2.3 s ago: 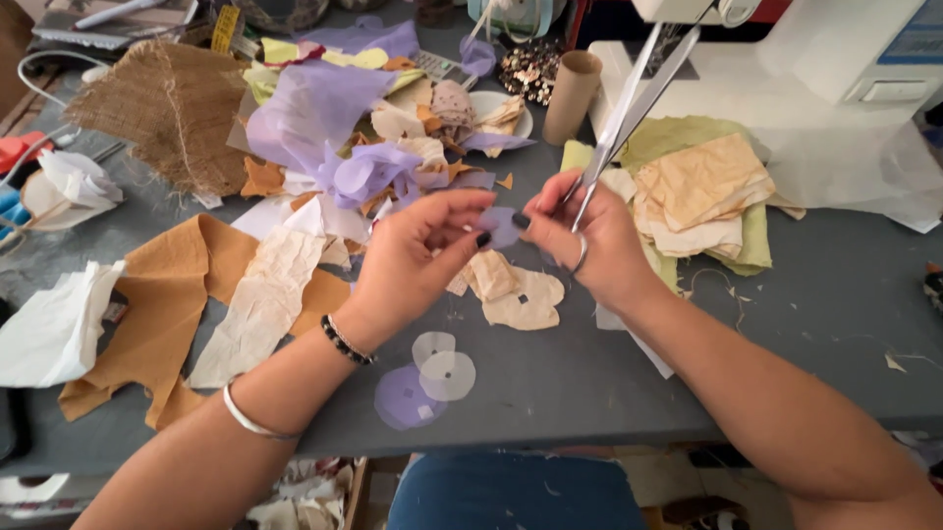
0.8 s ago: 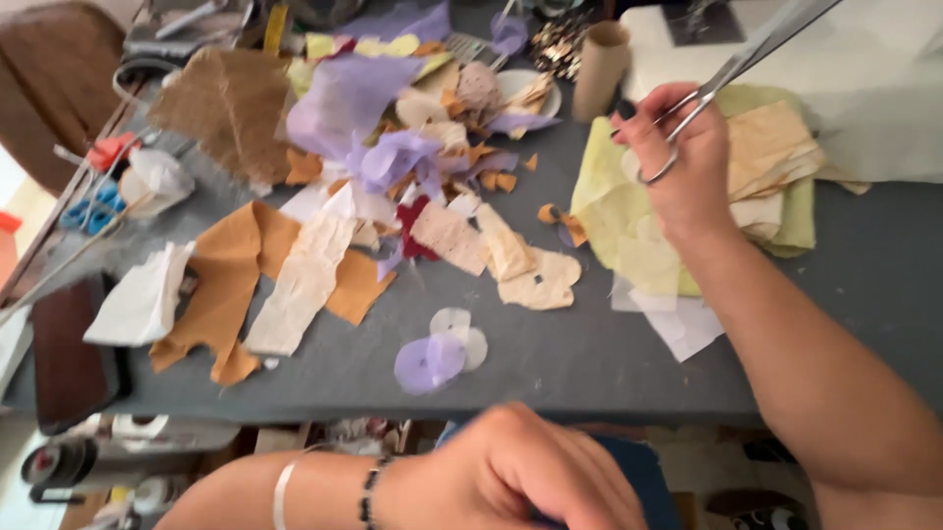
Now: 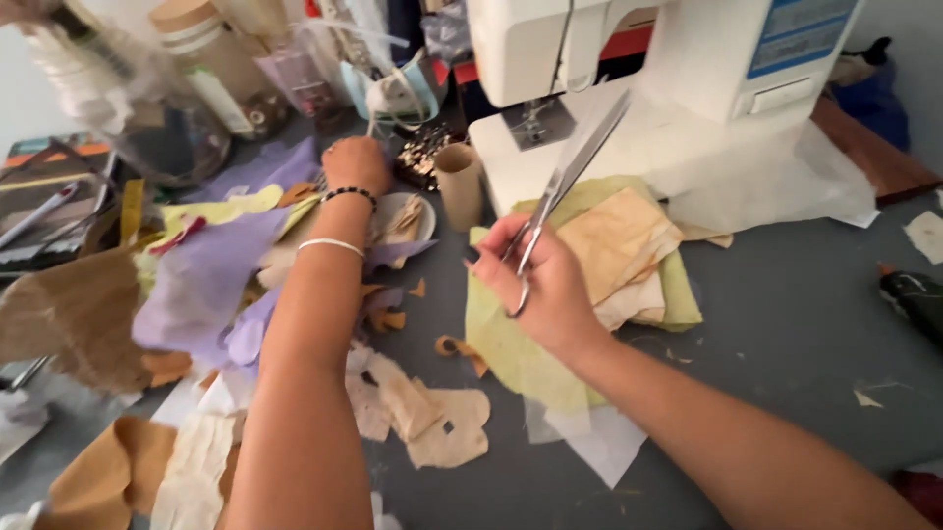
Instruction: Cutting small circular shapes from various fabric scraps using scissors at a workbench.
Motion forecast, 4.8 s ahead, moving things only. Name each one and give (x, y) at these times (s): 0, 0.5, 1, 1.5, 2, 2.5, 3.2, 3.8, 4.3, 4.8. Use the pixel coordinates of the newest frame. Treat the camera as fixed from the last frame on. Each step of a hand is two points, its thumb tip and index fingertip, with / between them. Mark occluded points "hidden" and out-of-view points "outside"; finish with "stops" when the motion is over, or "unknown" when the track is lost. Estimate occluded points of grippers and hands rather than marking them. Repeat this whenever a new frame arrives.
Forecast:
large metal scissors: (553, 194) (533, 222) (518, 228) (545, 221) (521, 228) (498, 221) (495, 228) (520, 220) (506, 219) (562, 182)
sheer purple fabric scrap: (382, 147) (398, 251) (408, 331) (433, 307) (431, 312) (411, 301) (435, 333) (418, 294) (399, 277) (425, 255)
left hand: (372, 160)/(365, 160) (365, 269)/(378, 277) (364, 362)/(360, 330) (206, 313)/(197, 286) (413, 335)/(416, 307) (415, 341)/(418, 341) (447, 312)/(440, 314) (398, 269)/(403, 274) (371, 222)/(376, 241) (372, 248)/(385, 256)
right hand: (474, 256)/(492, 242) (444, 284)/(467, 250) (438, 303)/(465, 286) (469, 264)/(491, 249) (459, 293)/(479, 268) (445, 293)/(463, 280) (441, 303)/(458, 279) (448, 292)/(484, 276) (437, 313)/(481, 296) (485, 233)/(522, 225)

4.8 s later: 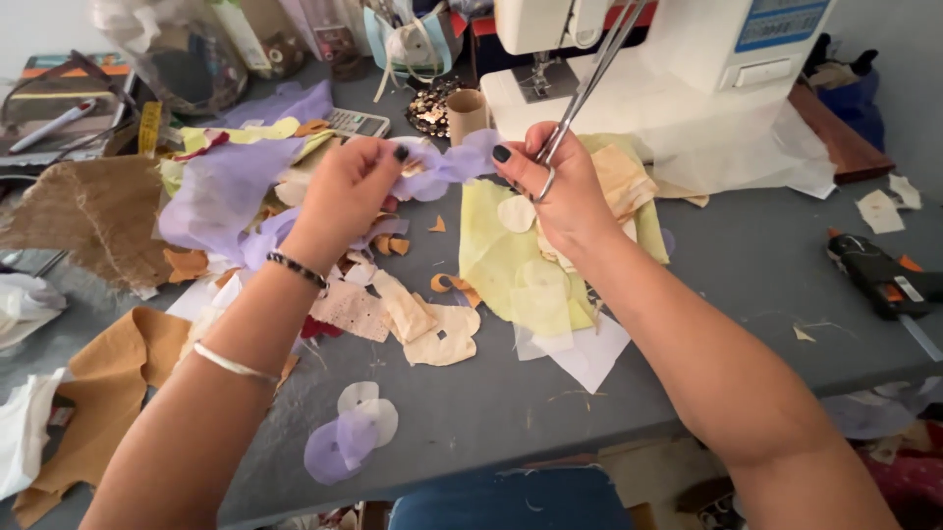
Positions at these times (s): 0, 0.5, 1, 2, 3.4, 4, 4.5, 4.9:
large metal scissors: (572, 112) (521, 131) (524, 128) (533, 137) (514, 137) (588, 108) (509, 151) (495, 169)
sheer purple fabric scrap: (445, 163) (423, 224) (401, 257) (412, 250) (406, 238) (390, 228) (362, 237) (362, 237)
sheer purple fabric circle: hidden hidden hidden hidden hidden (493, 145) (423, 237) (420, 273)
left hand: (398, 154)/(407, 165) (442, 258)/(443, 204) (416, 222)/(435, 234) (436, 249)/(441, 236) (428, 239)/(434, 229) (415, 232)/(416, 216) (418, 252)/(412, 228) (401, 284)/(402, 264)
right hand: (499, 152)/(531, 149) (461, 204)/(486, 187) (456, 209)/(483, 189) (459, 199)/(486, 188) (445, 219)/(480, 198) (510, 146)/(546, 130) (446, 230)/(467, 199) (431, 245)/(449, 217)

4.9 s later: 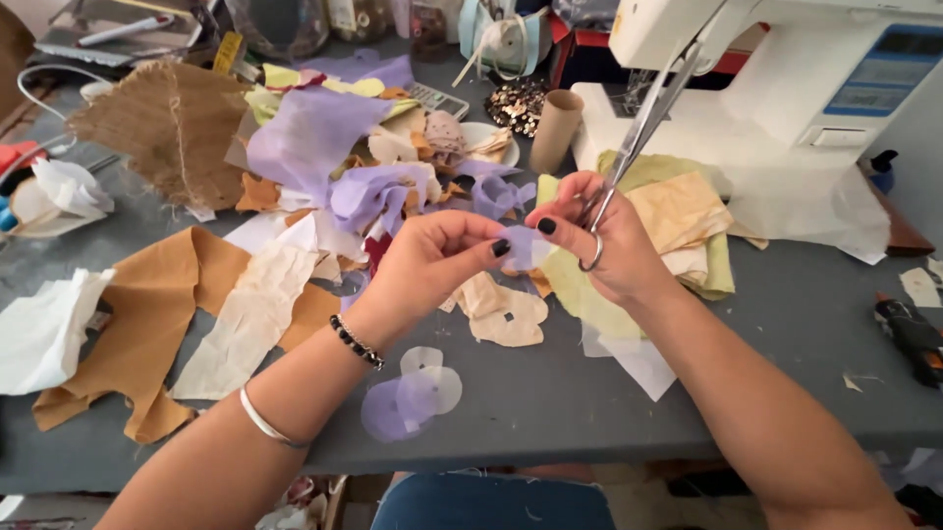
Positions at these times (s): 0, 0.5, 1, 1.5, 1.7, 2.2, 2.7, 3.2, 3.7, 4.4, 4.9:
large metal scissors: (623, 159) (607, 175) (614, 176) (617, 176) (617, 171) (617, 179) (613, 182) (616, 183) (530, 213) (497, 228) (497, 225)
sheer purple fabric circle: (523, 246) (512, 249) (510, 239) (514, 240) (514, 242) (517, 244) (514, 249) (511, 246) (478, 211) stops
left hand: (511, 251)/(510, 233) (507, 252)/(506, 234) (510, 262)/(507, 228) (507, 252)/(510, 229) (494, 250)/(502, 237) (494, 248)/(513, 248) (498, 245)/(516, 239) (513, 248)/(515, 234) (476, 207)/(477, 204) stops
right hand: (536, 222)/(558, 198) (513, 247)/(538, 215) (513, 245)/(540, 216) (516, 243)/(544, 212) (529, 228)/(551, 208) (537, 223)/(550, 206) (516, 252)/(543, 219) (518, 250)/(545, 216) (502, 291)/(525, 239) (478, 310)/(523, 277) (482, 302)/(520, 274)

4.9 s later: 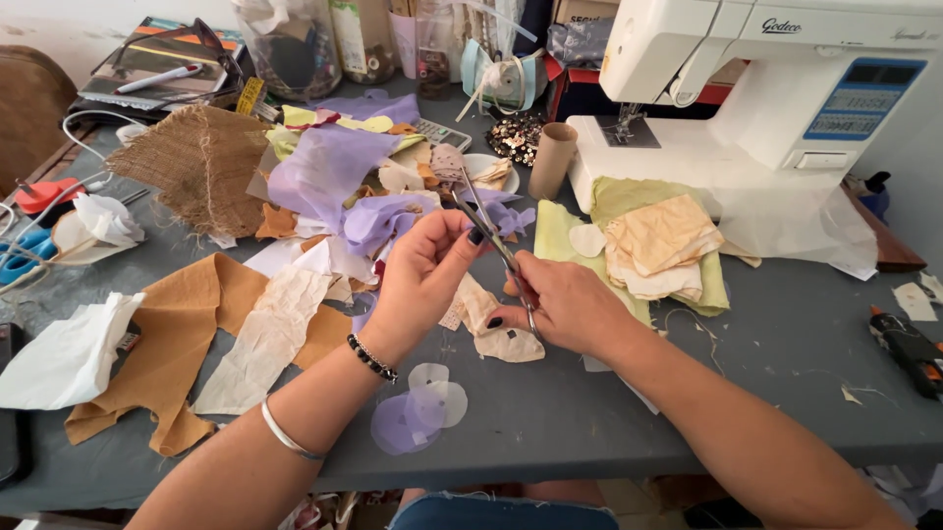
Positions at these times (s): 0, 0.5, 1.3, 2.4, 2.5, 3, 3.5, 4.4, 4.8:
large metal scissors: (498, 246) (540, 229) (563, 204) (581, 202) (594, 203) (618, 195) (683, 164) (658, 163) (674, 160)
sheer purple fabric scrap: (508, 219) (508, 219) (508, 219) (508, 219) (508, 219) (508, 219) (508, 219) (523, 185) (482, 203)
sheer purple fabric circle: (477, 233) (486, 233) (509, 262) (505, 265) (502, 267) (409, 424) stops
left hand: (478, 228)/(478, 229) (484, 233)/(487, 232) (499, 258)/(498, 230) (495, 251)/(493, 231) (491, 246)/(496, 234) (423, 394)/(431, 365) (474, 233)/(490, 225) (518, 178)/(514, 185) (599, 288)/(589, 288)
right hand: (486, 319)/(521, 292) (511, 285)/(525, 276) (520, 260)/(536, 237) (519, 273)/(535, 253) (529, 255)/(548, 245) (559, 219)/(569, 217) (611, 176)/(628, 175) (600, 189)/(619, 186) (614, 178)/(632, 174)

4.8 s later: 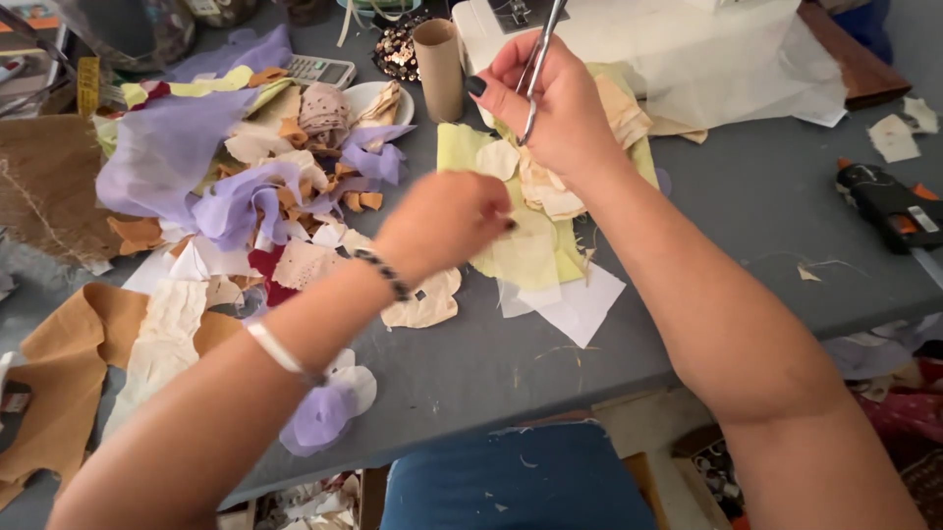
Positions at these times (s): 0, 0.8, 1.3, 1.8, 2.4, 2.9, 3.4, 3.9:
large metal scissors: (544, 41) (520, 52) (430, 115) (442, 110) (420, 118) (417, 114) (470, 67) (420, 124)
sheer white fabric circle: (519, 236) (458, 165) (380, 205) (376, 202) (375, 206) (373, 205) (352, 200) (371, 205)
sheer white fabric circle: hidden hidden hidden hidden hidden (391, 192) (418, 140) hidden
left hand: (507, 218)/(500, 218) (465, 189)/(457, 156) (381, 211)/(363, 171) (357, 204)/(362, 176) (364, 205)/(369, 186) (375, 217)/(374, 201) (358, 199)/(358, 188) (369, 212)/(367, 201)
right hand: (477, 85)/(498, 73) (464, 109)/(480, 95) (406, 203)/(420, 175) (406, 200)/(419, 164) (403, 196)/(421, 167) (400, 197)/(415, 169) (426, 135)/(450, 119) (397, 196)/(408, 172)

